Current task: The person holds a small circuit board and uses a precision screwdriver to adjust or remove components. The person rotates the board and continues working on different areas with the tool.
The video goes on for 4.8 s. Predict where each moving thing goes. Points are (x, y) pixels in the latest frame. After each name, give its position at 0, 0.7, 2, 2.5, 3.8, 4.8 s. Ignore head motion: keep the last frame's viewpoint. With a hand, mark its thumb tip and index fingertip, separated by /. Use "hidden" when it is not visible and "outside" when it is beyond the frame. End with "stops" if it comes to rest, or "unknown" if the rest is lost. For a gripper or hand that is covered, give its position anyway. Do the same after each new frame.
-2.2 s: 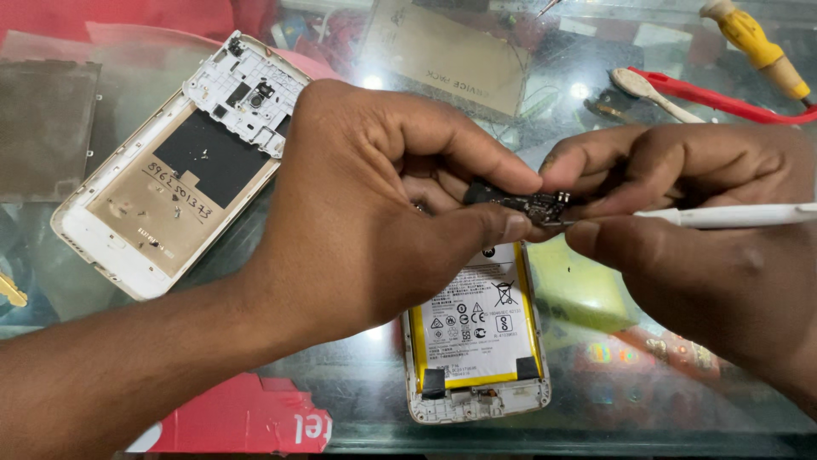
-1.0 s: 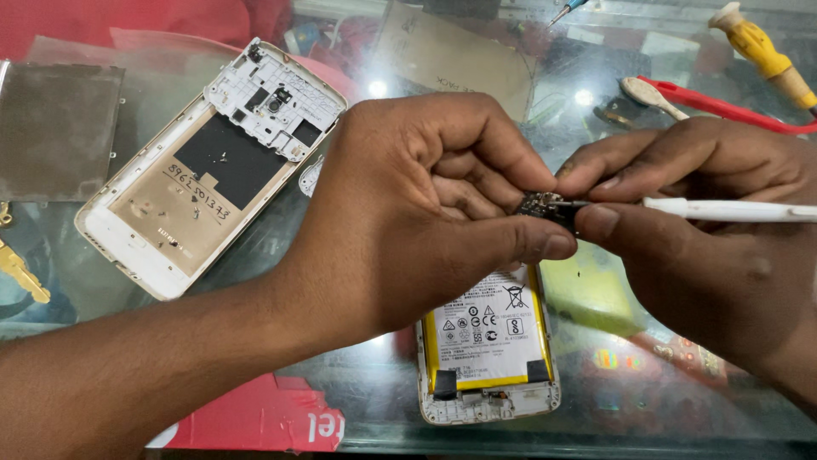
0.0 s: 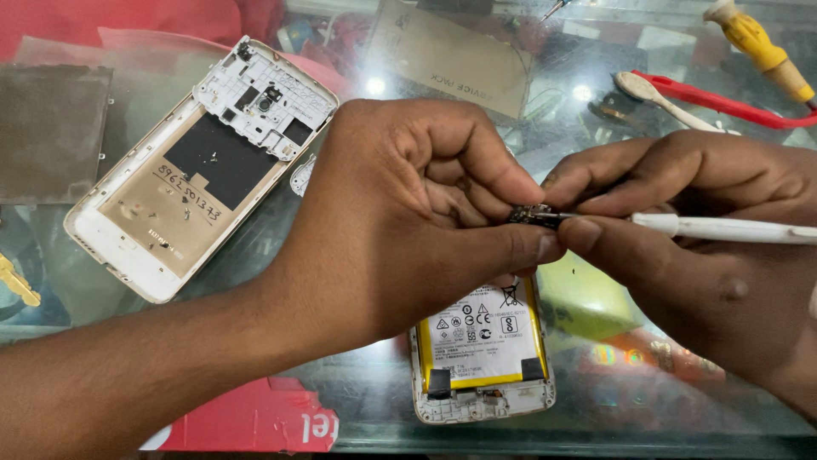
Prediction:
white precision screwdriver: (723, 229) (728, 236) (710, 252) (719, 246) (713, 248) (710, 260)
left hand: (547, 235)/(525, 210) (553, 247)/(533, 217) (554, 240)/(526, 221) (549, 243)/(524, 223) (550, 238)/(519, 224) (553, 242)/(515, 228)
right hand: (575, 228)/(600, 227) (587, 224)/(616, 229) (577, 241)/(596, 238) (582, 228)/(606, 229) (577, 240)/(597, 241) (576, 244)/(597, 246)

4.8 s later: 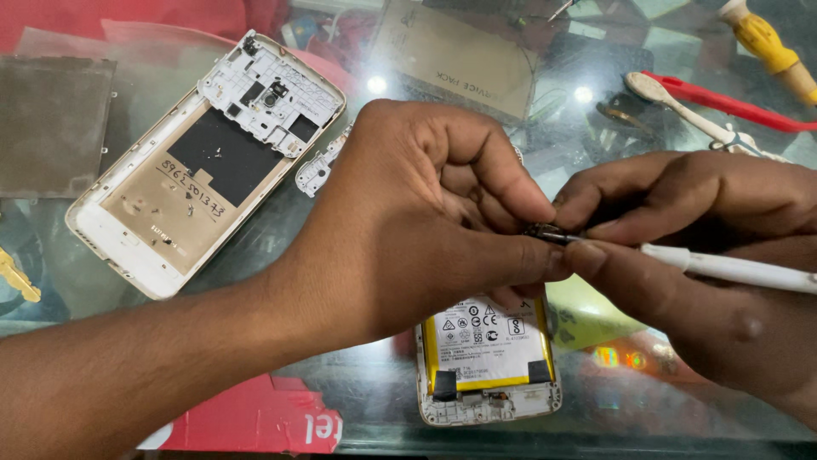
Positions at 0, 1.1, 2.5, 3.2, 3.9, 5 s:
small black circuit board: (549, 233) (547, 226) (550, 195) (552, 201) (549, 208) (558, 216)
white precision screwdriver: (728, 268) (728, 251) (742, 223) (745, 225) (740, 226) (748, 223)
left hand: (567, 248)/(527, 233) (564, 246)/(531, 226) (547, 211)/(530, 184) (552, 216)/(533, 190) (553, 225)/(531, 203) (553, 234)/(529, 202)
right hand: (587, 250)/(609, 252) (589, 242)/(613, 243) (600, 204)/(617, 198) (609, 206)/(623, 208) (596, 211)/(625, 219) (607, 214)/(635, 223)

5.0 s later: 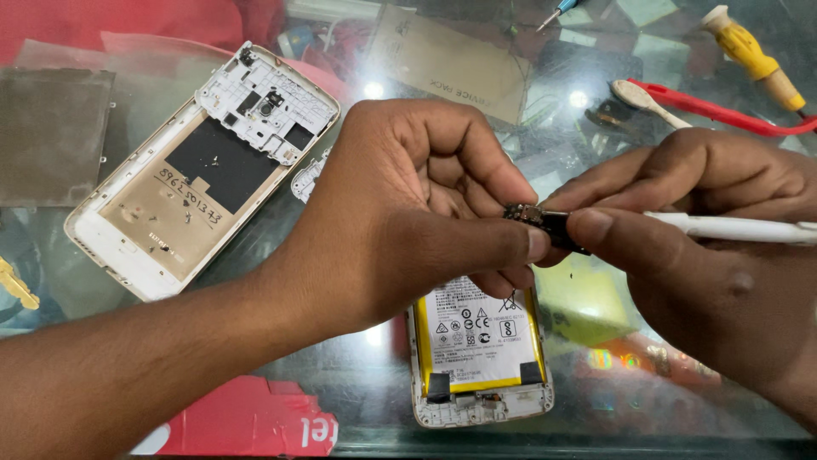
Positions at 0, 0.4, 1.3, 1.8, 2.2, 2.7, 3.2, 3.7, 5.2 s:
small black circuit board: (546, 222) (551, 210) (542, 185) (529, 202) (536, 201) (539, 187) (538, 193) (536, 198) (527, 188)
white precision screwdriver: (728, 227) (736, 204) (732, 231) (720, 228) (718, 227) (725, 226) (718, 231) (713, 241) (710, 239)
left hand: (540, 240)/(517, 208) (534, 232)/(533, 186) (535, 193)/(528, 190) (496, 166)/(519, 202) (500, 183)/(506, 210) (502, 187)/(497, 211) (508, 186)/(494, 219) (506, 193)/(495, 215) (488, 161)/(510, 190)
right hand: (594, 220)/(621, 228) (617, 179)/(617, 190) (579, 200)/(598, 162) (582, 209)/(597, 171) (580, 207)/(590, 169) (583, 195)/(593, 171) (583, 204)/(584, 182) (567, 208)/(580, 181) (565, 198)/(581, 172)

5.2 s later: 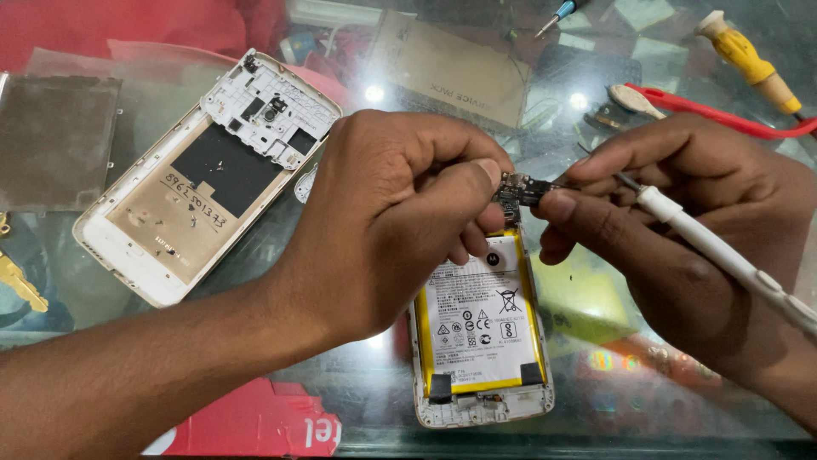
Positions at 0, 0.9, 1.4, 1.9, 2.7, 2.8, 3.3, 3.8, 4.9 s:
small black circuit board: (526, 192) (516, 219) (514, 209) (529, 196) (522, 209) (526, 202) (525, 174) (524, 194) (531, 198)
white precision screwdriver: (707, 241) (690, 268) (686, 253) (685, 250) (673, 273) (680, 262) (716, 230) (721, 223) (722, 223)
left hand: (488, 166)/(509, 194) (513, 166)/(469, 203) (504, 125)/(503, 131) (507, 178)/(517, 184) (523, 219)/(512, 215) (526, 213)/(522, 209) (520, 179)/(521, 136) (514, 182)/(540, 152) (524, 216)/(548, 175)
right hand: (564, 202)/(580, 176) (548, 235)/(557, 213) (552, 221)/(558, 190) (551, 209)/(563, 175) (549, 221)/(556, 190) (546, 214)/(560, 187) (592, 186)/(559, 161) (614, 207)/(629, 183) (616, 210)/(617, 210)

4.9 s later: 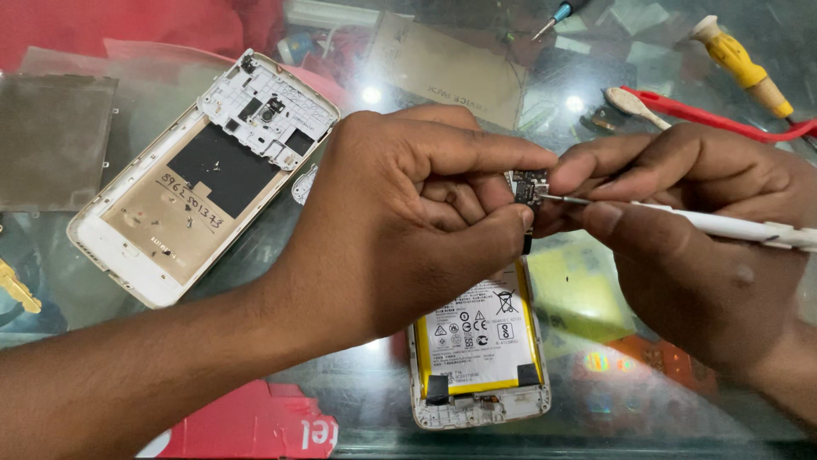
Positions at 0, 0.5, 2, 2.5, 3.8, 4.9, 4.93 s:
white precision screwdriver: (715, 225) (705, 224) (716, 233) (716, 228) (720, 233) (702, 260) (701, 260)
left hand: (519, 218)/(543, 177) (522, 217)/(542, 173) (530, 225)/(550, 187) (534, 224)/(550, 186) (500, 193)/(525, 172) (504, 204)/(518, 200) (504, 204)/(518, 199)
right hand: (611, 212)/(612, 212) (590, 212)/(605, 213) (603, 219)/(616, 228) (613, 216)/(623, 231) (558, 221)/(606, 208) (542, 246)/(594, 232) (542, 246)/(594, 231)

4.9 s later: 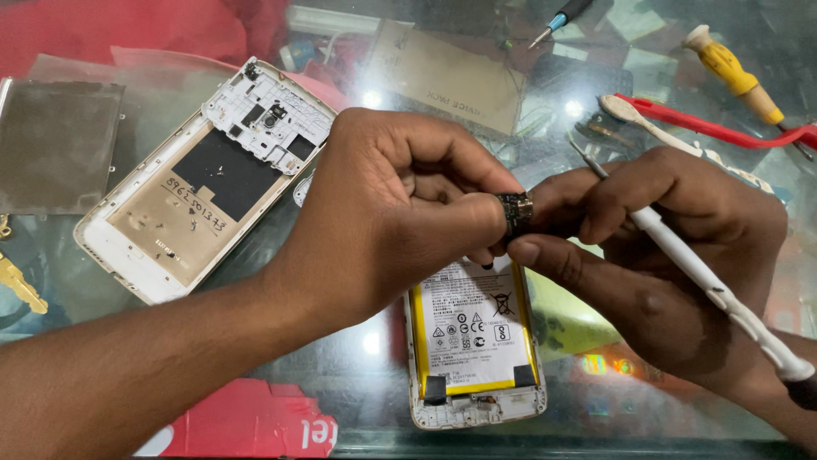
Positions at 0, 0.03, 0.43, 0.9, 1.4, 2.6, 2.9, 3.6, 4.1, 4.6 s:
small black circuit board: (516, 215) (515, 215) (518, 206) (520, 199) (513, 201) (522, 172) (525, 178) (532, 200) (537, 193) (538, 188)
white precision screwdriver: (689, 263) (689, 263) (689, 254) (692, 248) (684, 253) (689, 222) (695, 220) (689, 238) (686, 235) (685, 230)
left hand: (499, 208)/(513, 205) (499, 209)/(513, 204) (503, 200)/(506, 189) (498, 202)/(511, 156) (502, 184)/(503, 162) (487, 190)/(497, 157) (491, 202)/(496, 173) (516, 217)/(526, 194) (519, 207)/(515, 190) (513, 204)/(506, 185)
right hand: (536, 250)/(586, 236) (536, 249)/(586, 235) (541, 233)/(580, 224) (547, 226)/(584, 220) (538, 251)/(573, 229) (576, 191)/(558, 148) (590, 194)/(559, 148) (568, 202)/(554, 189) (564, 199)/(551, 187) (569, 197)/(555, 175)

